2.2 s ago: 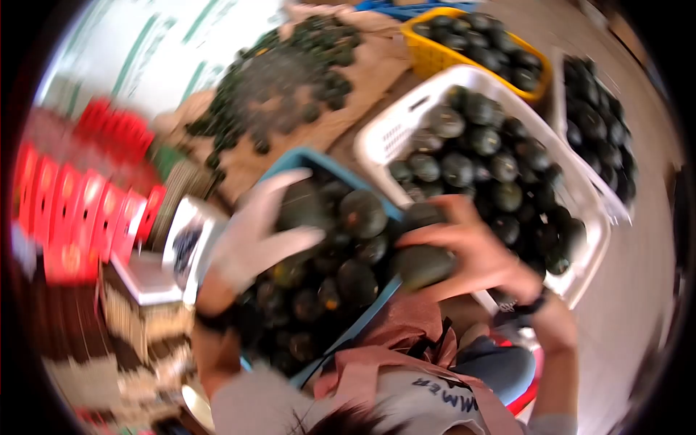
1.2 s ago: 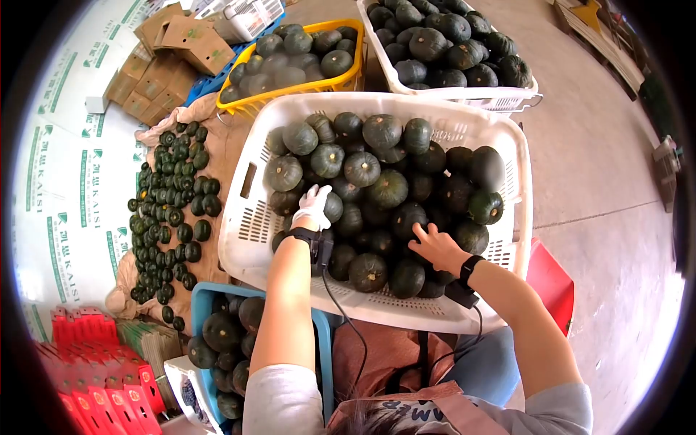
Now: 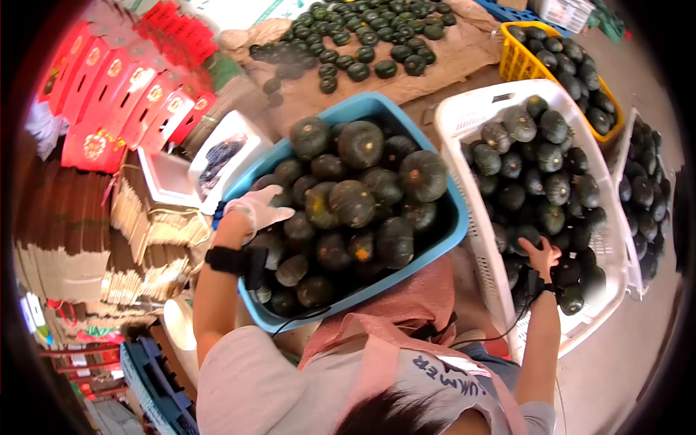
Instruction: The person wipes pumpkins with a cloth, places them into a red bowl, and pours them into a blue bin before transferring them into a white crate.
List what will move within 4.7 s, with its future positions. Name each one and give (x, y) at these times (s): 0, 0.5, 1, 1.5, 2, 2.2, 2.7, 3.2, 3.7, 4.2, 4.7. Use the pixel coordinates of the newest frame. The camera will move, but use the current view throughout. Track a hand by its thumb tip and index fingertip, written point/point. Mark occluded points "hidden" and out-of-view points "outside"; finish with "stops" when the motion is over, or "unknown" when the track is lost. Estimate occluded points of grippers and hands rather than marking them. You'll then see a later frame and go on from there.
dark green pumpkin: (269, 194) (317, 188) (317, 188) hidden hidden hidden hidden hidden hidden hidden hidden
pair of dark green pumpkins: (529, 241) (536, 243) (335, 237) (336, 243) hidden hidden hidden hidden hidden hidden hidden
large dark green pumpkin: hidden hidden hidden hidden (488, 164) (479, 160) (466, 162) (437, 159) (298, 168) (292, 167) (292, 167)
dark ribbed pumpkin: (495, 240) (495, 240) (495, 240) (495, 240) (496, 241) (549, 245) (584, 278) (553, 303) (548, 308) (511, 255) (446, 190)
left hand: (292, 213)/(274, 188) (319, 207)/(311, 174) (238, 151)/(251, 156) (332, 194)/(321, 147) (494, 198)/(486, 179) (490, 192)/(480, 182) (484, 199)/(475, 190) (459, 169)/(468, 125) (267, 165)/(258, 141) (246, 192)/(237, 192) (260, 212)/(248, 200)
right hand: (521, 239)/(540, 235) (531, 240)/(545, 236) (344, 284)/(335, 233) (516, 235)/(524, 226) (496, 253)/(508, 228) (547, 254)/(560, 238) (587, 279)/(594, 278) (558, 305)/(569, 290) (553, 316)/(566, 294) (507, 273)/(532, 226) (446, 201)/(454, 161)

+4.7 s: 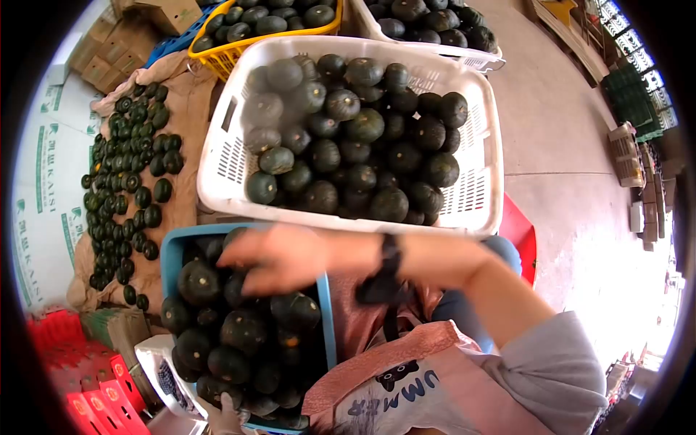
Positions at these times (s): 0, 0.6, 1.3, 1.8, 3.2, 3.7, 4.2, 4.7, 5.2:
dark green pumpkin: (360, 178) (379, 156) (197, 341) (200, 327) stops
dark green pumpkin: (405, 159) (423, 154) (416, 189) (276, 322) (314, 370) stops
large green pumpkin: hidden hidden hidden (369, 219) (377, 202) (356, 201) (344, 184) (198, 384) (182, 399)
dark green pumpkin: hidden hidden hidden hidden hidden hidden hidden (420, 135) (239, 269)
left hand: (224, 392)/(212, 392) (406, 136)/(376, 135) (194, 351)/(171, 337) (278, 360)/(204, 351) (305, 336)/(276, 313) (366, 273)/(335, 234) (338, 249)/(273, 228) (186, 413)/(175, 368) (179, 411)/(155, 387)
right hand: (254, 289)/(225, 257) (432, 174)/(422, 140) (420, 208)/(411, 184) (311, 331)/(248, 305) (368, 200)/(378, 182) (367, 200)/(366, 176) (362, 202)/(334, 153) (420, 148)/(423, 124) (255, 292)/(205, 287)

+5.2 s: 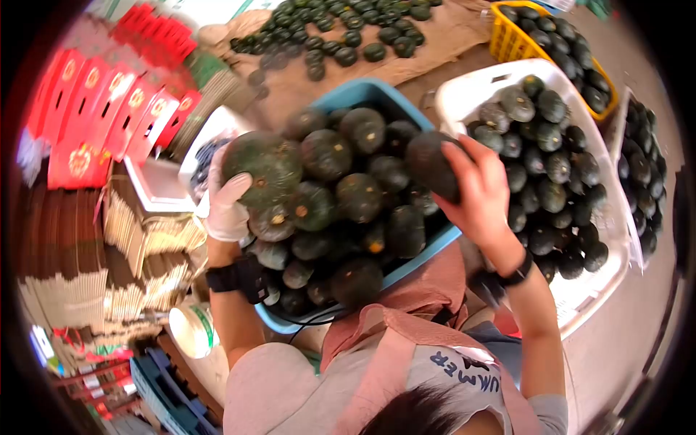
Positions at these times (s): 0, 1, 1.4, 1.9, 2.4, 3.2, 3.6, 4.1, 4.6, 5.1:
large green pumpkin: (261, 171) (366, 92) stops
dark green pumpkin: (437, 163) (380, 149) (380, 149) (380, 149) (380, 149) hidden hidden hidden hidden hidden
large green pumpkin: hidden (506, 199) (506, 199) (307, 129) (237, 188) hidden hidden hidden hidden hidden
dark striped pumpkin: hidden (596, 241) (602, 252) (586, 186) (558, 178) hidden hidden hidden hidden hidden
pair of dark green pumpkins: hidden (595, 181) (595, 181) hidden hidden (589, 174) (584, 172) (578, 168) (589, 202) (432, 265)
dark green pumpkin: hidden hidden hidden hidden hidden (586, 166) (556, 138) (552, 146) (565, 177) (359, 266)
left hand: (246, 174)/(247, 135) (357, 98)/(354, 82) (552, 228)/(557, 203) (340, 109)/(345, 79) (233, 193)/(222, 177) (570, 182)/(567, 156) (567, 140)/(541, 124) (564, 151)/(540, 136) (578, 180)/(557, 168) (359, 261)/(338, 256)
right hand: (444, 190)/(447, 142) (591, 242)/(612, 244) (606, 246)/(612, 235) (589, 185)/(606, 186) (558, 197)/(574, 171) (608, 170)/(599, 181) (592, 166)/(593, 176) (581, 166)/(584, 171) (585, 201)/(602, 207) (389, 301)/(450, 242)

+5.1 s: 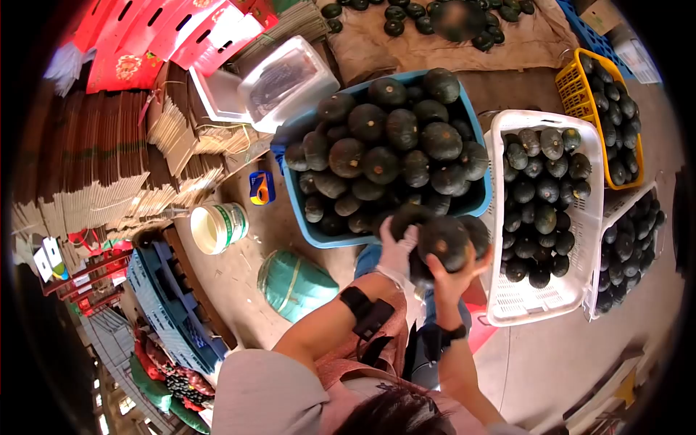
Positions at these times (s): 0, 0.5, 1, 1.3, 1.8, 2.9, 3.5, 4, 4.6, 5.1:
pair of dark green pumpkins: (452, 241) (378, 199) stops
dark green pumpkin: (410, 225) (332, 195) (333, 191) (333, 191) (333, 191) (333, 191) (333, 191) (333, 191) hidden hidden
dark blue cloth: (285, 139) (285, 139) (285, 139) (285, 139) (285, 139) (284, 114) (325, 227) (332, 227) (332, 231) (301, 218)
small dark green pumpkin: hidden hidden (300, 205) (300, 205) (300, 205) (300, 205) (300, 205) (302, 183) (313, 195) (312, 192)
left hand: (414, 224)/(396, 212) (339, 193)/(313, 193) (289, 214)/(292, 209) (247, 182)/(260, 179) (250, 166)/(277, 160) (266, 112)/(269, 105) (308, 245)/(314, 233) (307, 194)/(311, 171) (314, 204)/(313, 184) (302, 187)/(320, 180)
right hand: (427, 255)/(467, 235) (360, 207)/(388, 198) (396, 300)/(417, 294) (408, 334)/(418, 330) (304, 241)/(315, 223) (292, 239)/(294, 231) (315, 243)/(308, 227) (320, 234)/(329, 221) (324, 236)/(336, 229) (293, 222)/(307, 211)

